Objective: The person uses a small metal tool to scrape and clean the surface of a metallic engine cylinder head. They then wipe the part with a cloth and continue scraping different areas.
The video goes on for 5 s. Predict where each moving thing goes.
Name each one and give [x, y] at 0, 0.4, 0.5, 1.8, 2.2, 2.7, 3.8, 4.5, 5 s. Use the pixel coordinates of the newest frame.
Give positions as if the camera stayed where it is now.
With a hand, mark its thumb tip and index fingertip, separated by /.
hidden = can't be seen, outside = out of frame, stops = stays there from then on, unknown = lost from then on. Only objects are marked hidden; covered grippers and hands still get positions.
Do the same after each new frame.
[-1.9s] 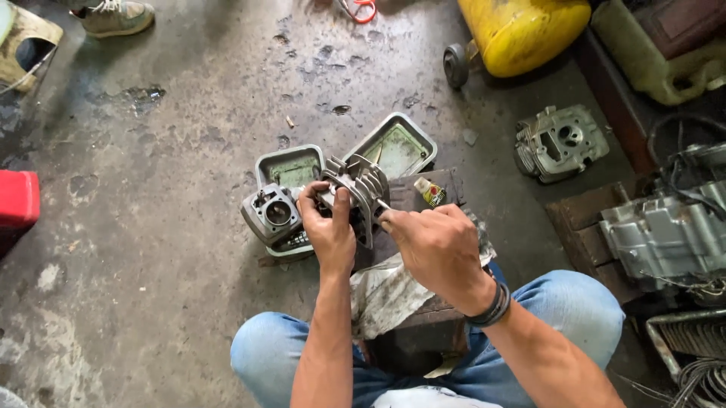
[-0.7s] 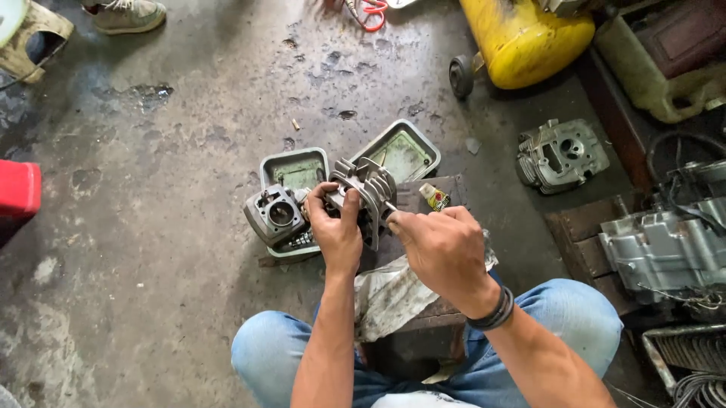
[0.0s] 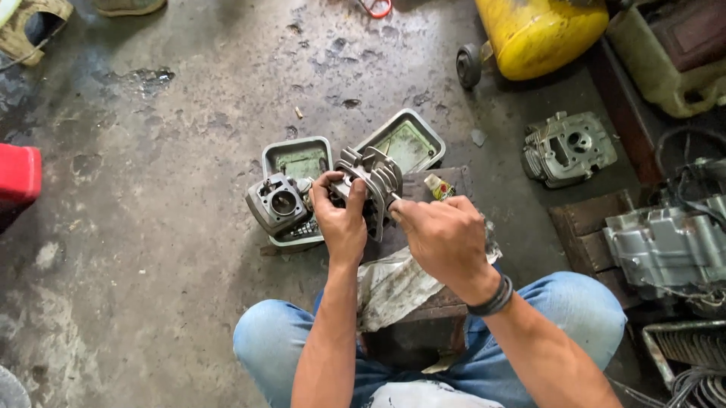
left hand: [362, 180]/[341, 177] [361, 179]/[340, 175] [361, 180]/[339, 177] [371, 182]/[345, 177] [368, 181]/[344, 176] [364, 181]/[341, 177] [347, 178]/[332, 178] [335, 185]/[324, 182] [345, 188]/[326, 185]
right hand: [395, 211]/[395, 209] [397, 211]/[395, 210] [396, 210]/[394, 210] [399, 209]/[398, 209] [397, 212]/[397, 210] [395, 214]/[394, 213] [391, 219]/[389, 217] [395, 219]/[395, 217] [386, 224]/[385, 221]

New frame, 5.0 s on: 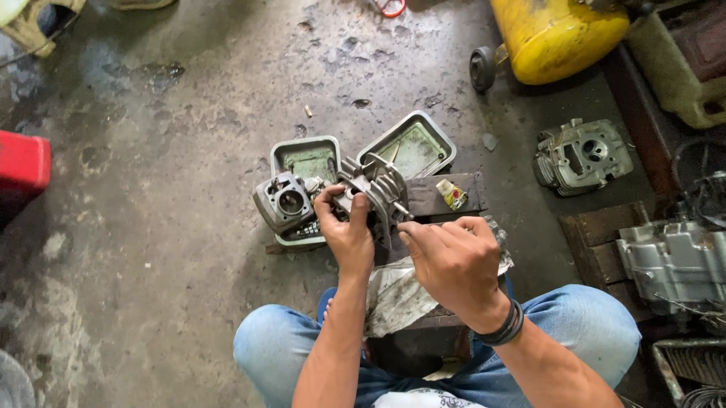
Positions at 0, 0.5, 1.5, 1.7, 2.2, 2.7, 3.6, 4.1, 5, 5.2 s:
finned metal cylinder head with studs: [373, 194] [373, 195] [373, 195] [372, 196] [373, 196] [377, 195] [388, 197] [397, 195] [392, 192] [392, 191]
thin metal scraping tool: [397, 230] [397, 231] [396, 230] [396, 232] [400, 230] [401, 231] [414, 229] [427, 229] [421, 226] [421, 220]
left hand: [361, 193]/[340, 189] [364, 197]/[343, 192] [362, 198]/[341, 194] [362, 198]/[342, 194] [363, 200]/[341, 196] [372, 200]/[345, 194] [394, 201]/[363, 192] [409, 201]/[374, 192] [394, 192]/[365, 187] [391, 188]/[364, 184]
right hand: [403, 232]/[401, 229] [406, 233]/[402, 232] [406, 236]/[403, 233] [405, 237]/[402, 234] [409, 235]/[405, 231] [410, 238]/[409, 235] [422, 230]/[420, 228] [437, 232]/[435, 232] [431, 228]/[429, 226] [428, 221]/[430, 219]

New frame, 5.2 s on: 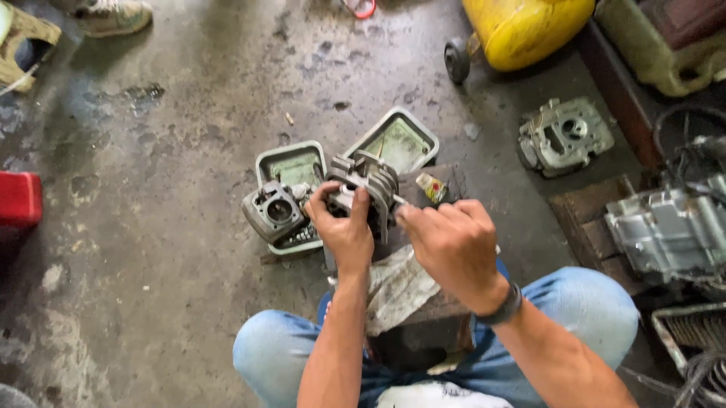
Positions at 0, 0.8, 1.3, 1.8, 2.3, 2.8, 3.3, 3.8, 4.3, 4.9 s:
finned metal cylinder head with studs: [364, 190] [359, 189] [359, 188] [361, 188] [362, 189] [358, 190] [347, 201] [342, 204] [340, 207] [344, 198]
thin metal scraping tool: [394, 216] [386, 208] [388, 208] [389, 208] [387, 210] [386, 213] [449, 200] [413, 230] [427, 227] [427, 227]
left hand: [362, 188]/[336, 187] [354, 178]/[329, 182] [362, 179]/[333, 181] [361, 179]/[334, 181] [362, 181]/[334, 183] [359, 183]/[331, 184] [317, 194]/[313, 185] [312, 198]/[309, 187] [310, 194]/[307, 179] [321, 191]/[317, 173]
right hand: [401, 216]/[402, 215] [389, 209]/[389, 210] [391, 210]/[393, 209] [393, 211]/[396, 208] [388, 209]/[392, 210] [390, 216]/[393, 214] [465, 201]/[455, 199] [436, 234]/[430, 233] [367, 303]/[371, 284] [408, 276]/[396, 261]

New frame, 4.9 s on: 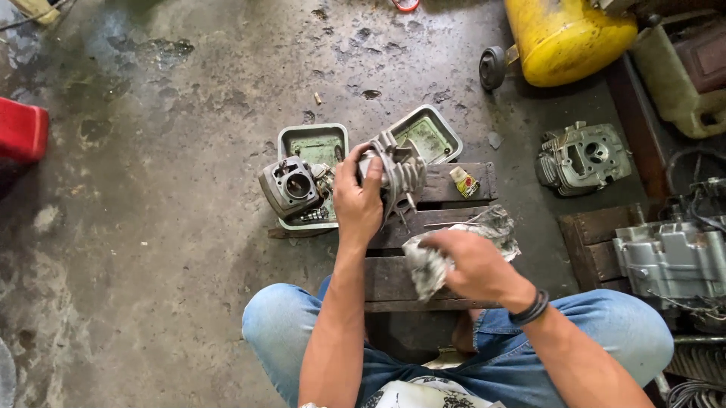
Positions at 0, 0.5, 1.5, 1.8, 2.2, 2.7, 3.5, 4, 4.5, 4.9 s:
finned metal cylinder head with studs: [392, 172] [385, 180] [403, 181] [389, 175] [397, 203] [409, 233] [459, 250] [473, 244] [465, 230] [369, 190]
dirty white rag: [445, 254] [438, 259] [474, 248] [465, 247] stops
left hand: [376, 160]/[366, 145] [364, 171]/[363, 157] [410, 187]/[397, 160] [367, 171]/[360, 143] [336, 178]/[361, 153] [355, 195]/[385, 152] [443, 243]/[465, 199] [406, 205]/[456, 188] [369, 213]/[439, 182] [364, 208]/[317, 152]
right hand: [433, 262]/[422, 247] [438, 245]/[420, 240] [498, 233]/[487, 215] [488, 222]/[483, 204] [453, 241]/[466, 177] [450, 270]/[473, 199] [498, 285]/[507, 234] [529, 281]/[523, 226] [531, 233]/[534, 187] [431, 227]/[439, 198]

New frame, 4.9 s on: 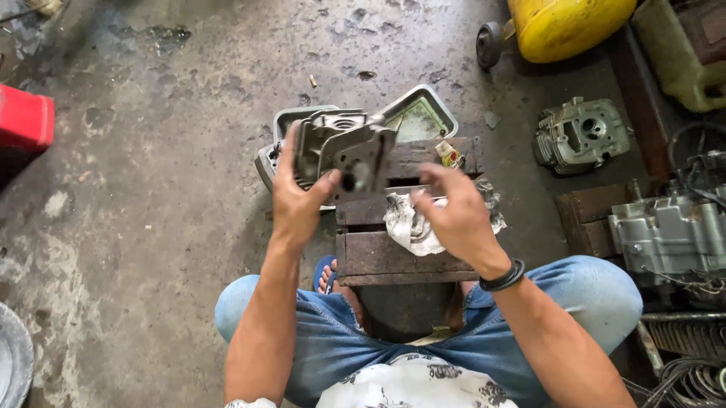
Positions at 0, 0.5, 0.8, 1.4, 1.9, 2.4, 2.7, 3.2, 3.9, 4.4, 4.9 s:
finned metal cylinder head with studs: [344, 156] [364, 167] [381, 172] [380, 156] stops
dirty white rag: [417, 223] [450, 211] [451, 212] [436, 204] [453, 197] [453, 197] [474, 188] [449, 211] [449, 197] [439, 191] [444, 205]
left hand: [339, 174]/[296, 121] [373, 181]/[327, 135] [398, 185]/[353, 141] [410, 187]/[402, 145] [402, 181]/[412, 173] [414, 173]/[416, 170] [418, 183]/[430, 168] [419, 174]/[429, 166] [384, 177]/[398, 180] [429, 202]/[429, 164] [410, 199]/[425, 202]
right hand: [411, 198]/[420, 170] [419, 216]/[423, 201] [427, 197]/[415, 186] [431, 221]/[438, 177] [457, 197]/[443, 188] [464, 183]/[469, 178] [507, 158]/[504, 149] [439, 200]/[441, 162] [450, 189]/[435, 185] [443, 188]/[425, 191] [440, 204]/[431, 207]

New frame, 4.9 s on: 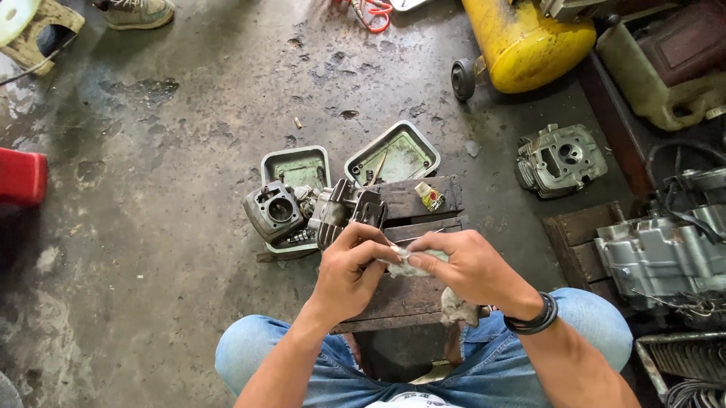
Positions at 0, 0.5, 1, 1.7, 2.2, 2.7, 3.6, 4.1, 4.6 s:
dirty white rag: [413, 263] [426, 255] [406, 252] [426, 272] [408, 250] [409, 238] [428, 284] [425, 277] [420, 277]
left hand: [382, 254]/[396, 258] [393, 250]/[401, 242] [405, 265]/[390, 223] [402, 261]/[406, 256] [380, 254]/[385, 246] [367, 241]/[356, 215] [309, 255]/[306, 251] [325, 258]/[314, 252] [324, 257]/[313, 248]
right hand: [412, 257]/[405, 258] [409, 252]/[403, 246] [409, 243]/[409, 238] [414, 257]/[412, 253] [394, 258]/[394, 236] [401, 233]/[393, 233] [374, 232]/[374, 227] [375, 236]/[370, 234] [371, 245]/[360, 236]

